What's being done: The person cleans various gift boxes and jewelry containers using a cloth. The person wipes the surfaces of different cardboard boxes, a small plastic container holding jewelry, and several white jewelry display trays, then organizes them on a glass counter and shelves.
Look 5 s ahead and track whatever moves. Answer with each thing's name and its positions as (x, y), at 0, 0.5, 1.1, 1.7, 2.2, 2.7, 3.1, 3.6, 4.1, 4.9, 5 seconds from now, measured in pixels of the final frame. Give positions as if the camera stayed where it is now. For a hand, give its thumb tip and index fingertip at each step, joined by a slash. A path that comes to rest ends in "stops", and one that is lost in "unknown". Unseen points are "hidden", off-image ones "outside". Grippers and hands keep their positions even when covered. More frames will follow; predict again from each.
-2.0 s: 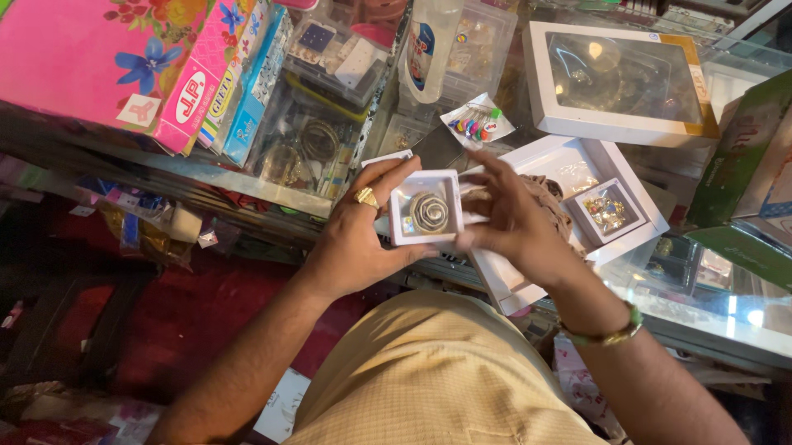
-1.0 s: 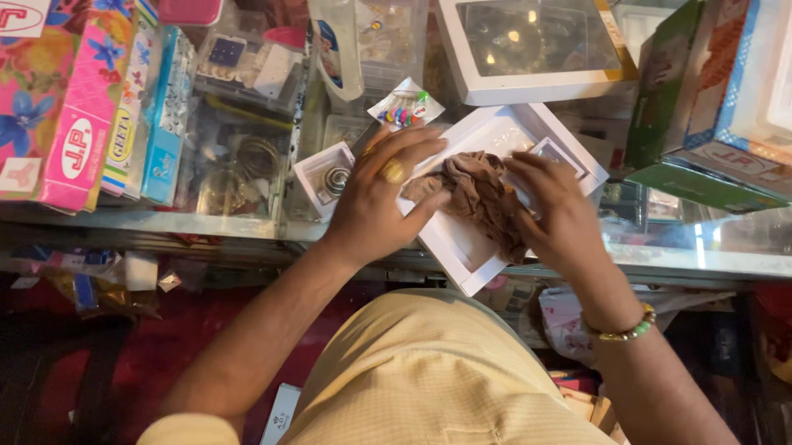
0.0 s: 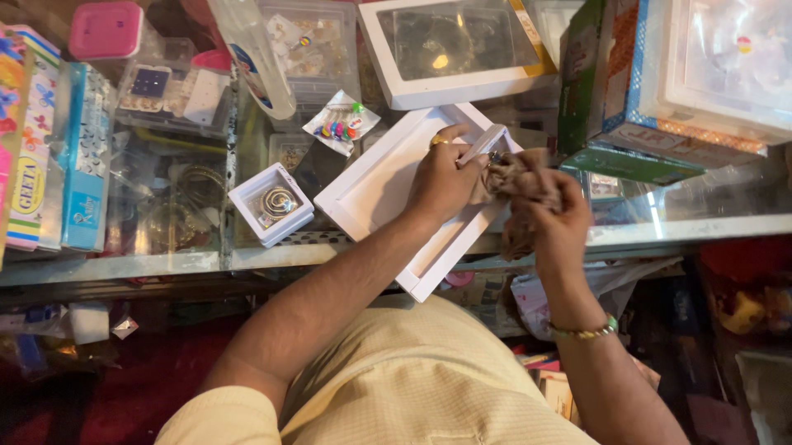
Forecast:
brown cloth: (522, 192) (392, 206) (313, 260) (274, 269) (225, 275) (249, 273) (280, 244) (233, 320) (282, 325) (500, 186) (513, 190)
small white box with gold jewelry: (485, 148) (398, 191) (360, 219) (337, 209) (313, 199) (305, 224) (335, 261) (295, 231) (265, 262) (229, 195) (237, 192)
left hand: (484, 161)/(464, 137) (379, 195)/(411, 205) (354, 233)/(372, 205) (353, 261)/(375, 217) (304, 229)/(319, 163) (260, 213)/(308, 186) (328, 259)/(350, 227) (253, 245)/(285, 196) (326, 299)/(260, 249) (328, 219)/(291, 177) (393, 211)/(387, 180)
right hand: (530, 200)/(545, 173) (424, 223)/(429, 187) (382, 222)/(387, 177) (386, 228)/(377, 200) (356, 242)/(353, 220) (393, 254)/(383, 234) (362, 212)/(364, 171) (342, 312)/(317, 298) (354, 269)/(340, 235) (565, 182)/(550, 143) (563, 185)/(554, 158)

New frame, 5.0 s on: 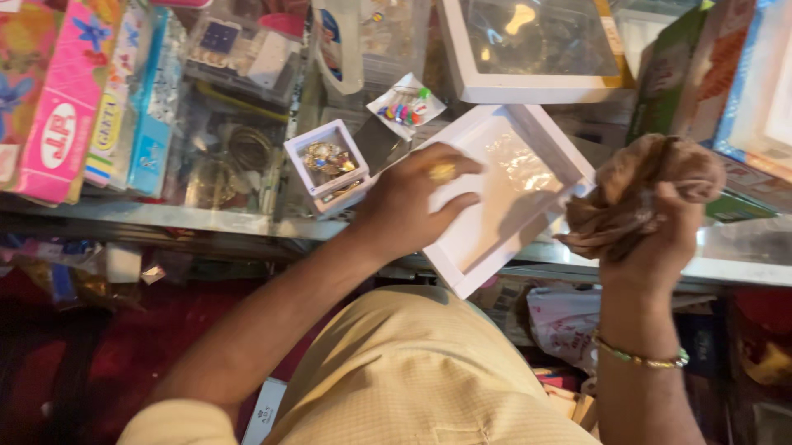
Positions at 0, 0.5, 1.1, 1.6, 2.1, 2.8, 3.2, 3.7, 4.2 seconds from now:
brown cloth: (641, 195) (590, 208) (534, 167) (546, 153) (474, 245) (477, 213) (508, 162) (501, 147) (554, 117)
large white cardboard tray: (485, 195) (485, 195) (489, 197) (480, 215) (514, 195) (499, 170) (476, 144) (522, 145) (503, 172)
left hand: (468, 201)/(468, 170) (531, 170)/(525, 174) (430, 261)/(419, 274) (454, 272)/(454, 254) (450, 293)/(452, 264) (407, 220)/(392, 173) (392, 207)/(375, 158) (436, 214)/(429, 172) (412, 211)/(401, 174)
right hand: (656, 201)/(650, 172) (588, 208)/(615, 169) (529, 164)/(549, 124) (552, 149)/(556, 127) (512, 274)/(490, 260) (521, 230)/(500, 230) (512, 195)/(511, 158) (478, 178)/(490, 134) (553, 144)/(563, 113)

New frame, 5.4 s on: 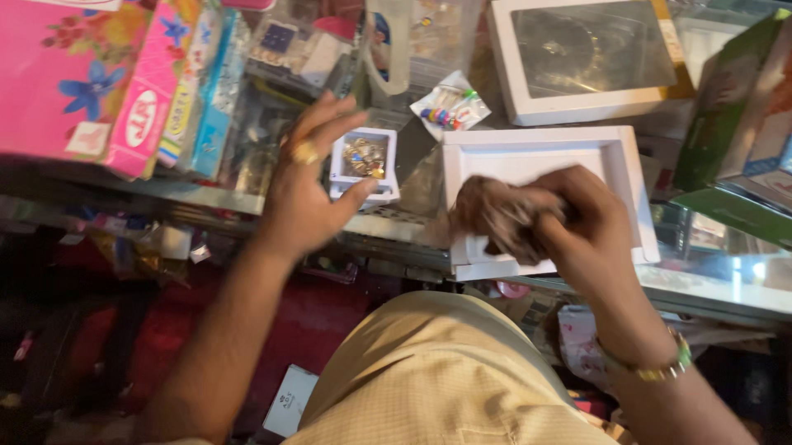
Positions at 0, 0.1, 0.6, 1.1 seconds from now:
brown cloth: (501, 216) (475, 179) (394, 131) (410, 126)
small white box with spiral jewelry: (365, 183) (365, 183) (331, 170) (341, 161)
small white box with gold jewelry: (364, 157) (364, 157) (320, 150) (306, 151)
small white windowed jewelry box: hidden hidden (378, 192) (385, 219)
left hand: (375, 188)/(363, 119) (367, 206)/(364, 115) (341, 198)/(306, 128) (339, 216)/(286, 117)
right hand: (547, 217)/(535, 197) (508, 172)/(508, 150) (409, 179)/(410, 144) (398, 251)/(392, 219)

